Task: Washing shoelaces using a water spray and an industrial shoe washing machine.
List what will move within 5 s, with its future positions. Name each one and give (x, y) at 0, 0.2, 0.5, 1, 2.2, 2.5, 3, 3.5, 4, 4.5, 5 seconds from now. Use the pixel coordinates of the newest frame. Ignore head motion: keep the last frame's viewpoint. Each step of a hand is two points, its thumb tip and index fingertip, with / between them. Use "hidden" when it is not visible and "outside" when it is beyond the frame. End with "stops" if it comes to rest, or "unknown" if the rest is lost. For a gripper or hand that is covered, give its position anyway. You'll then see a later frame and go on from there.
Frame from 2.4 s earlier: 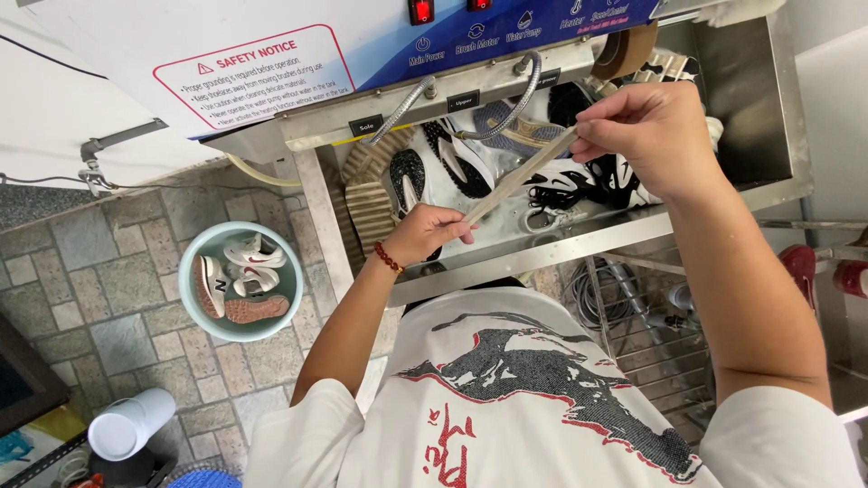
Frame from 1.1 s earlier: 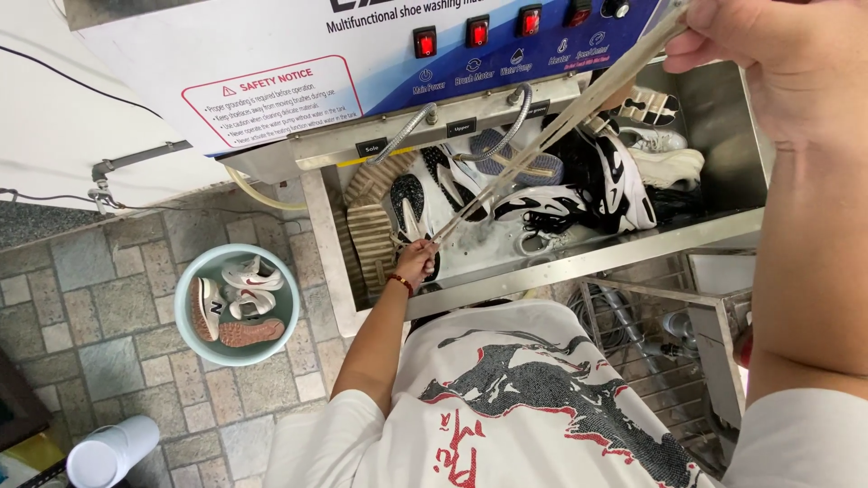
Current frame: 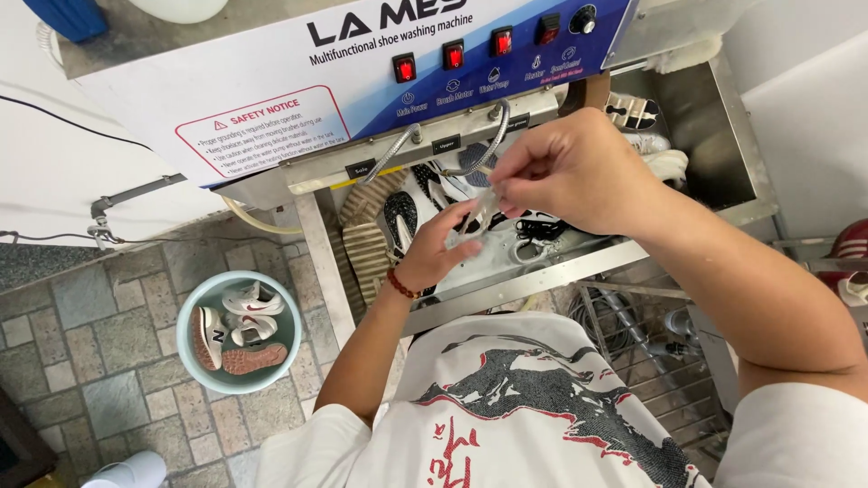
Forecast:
bunch of off-white shoelaces: (483, 210) (505, 166) (549, 141) (458, 201) (490, 216) (444, 215) (451, 231) (455, 213) (447, 211) (449, 233) (449, 236)
left hand: (478, 242)/(476, 203) (502, 222)/(512, 222) (466, 217)/(487, 231) (457, 173)/(491, 188) (514, 182)/(529, 207) (397, 163)/(422, 175) (394, 201)/(406, 209) (410, 179)/(414, 177) (389, 179)/(401, 171) (426, 202)/(427, 200) (421, 209)/(419, 216)
right hand: (506, 186)/(498, 181) (540, 113)/(536, 107) (664, 51)/(665, 50) (498, 232)/(494, 231) (499, 256)/(474, 213) (480, 234)/(479, 245) (500, 252)/(503, 257) (483, 231)/(485, 241) (464, 241)/(464, 250) (470, 257)/(470, 260) (476, 259)/(476, 261)

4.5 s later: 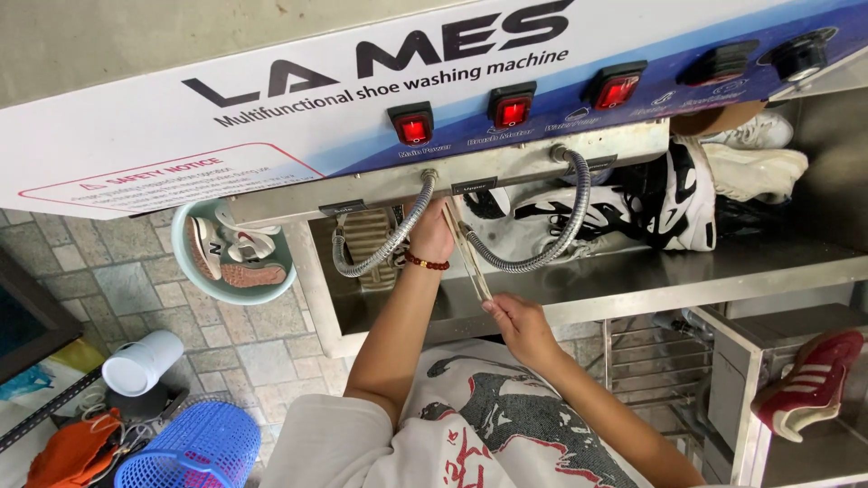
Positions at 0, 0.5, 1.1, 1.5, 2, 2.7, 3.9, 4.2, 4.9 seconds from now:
bunch of off-white shoelaces: (467, 255) (467, 251) (465, 236) (464, 221) (451, 231) (461, 215) (462, 231) (460, 228) (467, 212)
left hand: (445, 196)/(447, 191) (438, 196)/(435, 207) (406, 176)/(420, 165) (410, 170)/(428, 161) (400, 174)/(429, 155) (404, 167)/(430, 153) (395, 172)/(419, 154) (398, 181)/(417, 166) (428, 158)/(433, 155)
right hand: (487, 308)/(487, 306) (494, 303)/(494, 300) (484, 277)/(483, 283) (476, 260)/(469, 268) (462, 270)/(458, 270) (458, 217)/(460, 216) (473, 266)/(476, 262) (473, 261)/(475, 254) (488, 262)/(491, 255)

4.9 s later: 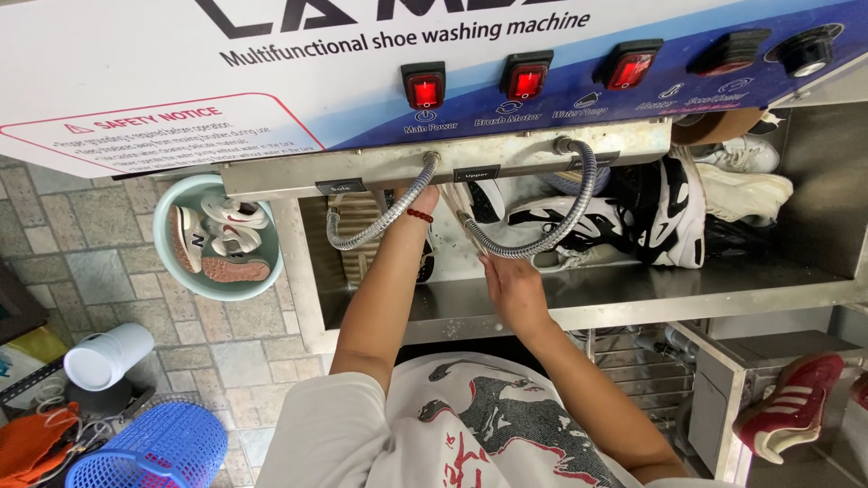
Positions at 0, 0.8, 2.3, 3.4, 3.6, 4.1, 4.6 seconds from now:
bunch of off-white shoelaces: (464, 214) (462, 210) (457, 207) (444, 209) (436, 202) stops
left hand: (428, 159)/(432, 157) (425, 156)/(437, 153) (402, 151)/(435, 132) (389, 160)/(402, 152) (370, 178)/(386, 169) (413, 210)/(420, 200) (418, 206)/(423, 193)
right hand: (483, 262)/(487, 255) (470, 229)/(470, 222) (467, 187)/(467, 190) (456, 168)/(450, 165) (460, 172)/(457, 172) (485, 165)/(476, 161) (465, 171)/(441, 166)

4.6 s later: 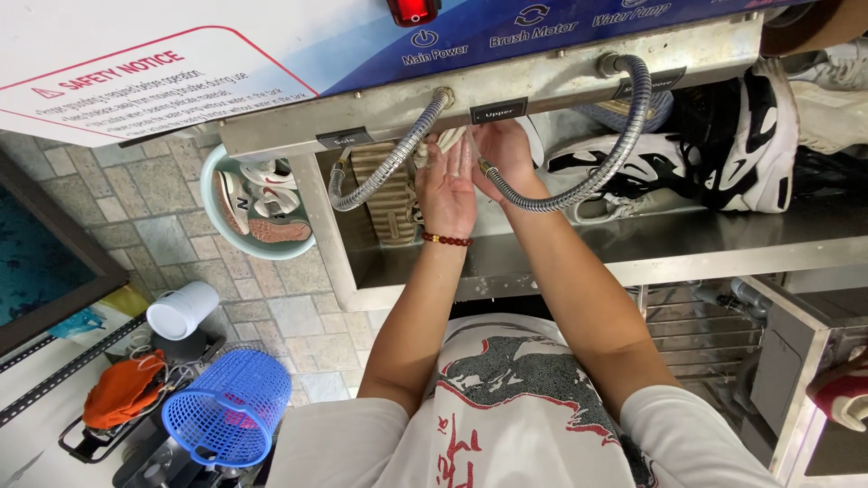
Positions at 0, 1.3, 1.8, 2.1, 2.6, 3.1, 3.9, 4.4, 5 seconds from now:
bunch of off-white shoelaces: (453, 141) (443, 155) (439, 185) (442, 173) (434, 169) (432, 172) (444, 170) (459, 191) (445, 178)
left hand: (434, 152)/(441, 138) (437, 168)/(437, 154) (450, 199)/(450, 187) (456, 183)/(456, 168) (457, 178)/(452, 162) (445, 180)/(441, 166) (462, 189)/(457, 177) (473, 215)/(470, 200) (458, 192)/(458, 178)
right hand: (486, 107)/(459, 103) (521, 78)/(483, 63) (511, 95)/(482, 84) (541, 79)/(500, 59) (536, 77)/(498, 54) (546, 80)/(497, 56) (540, 84)/(502, 64) (536, 93)/(491, 83) (529, 83)/(499, 70)

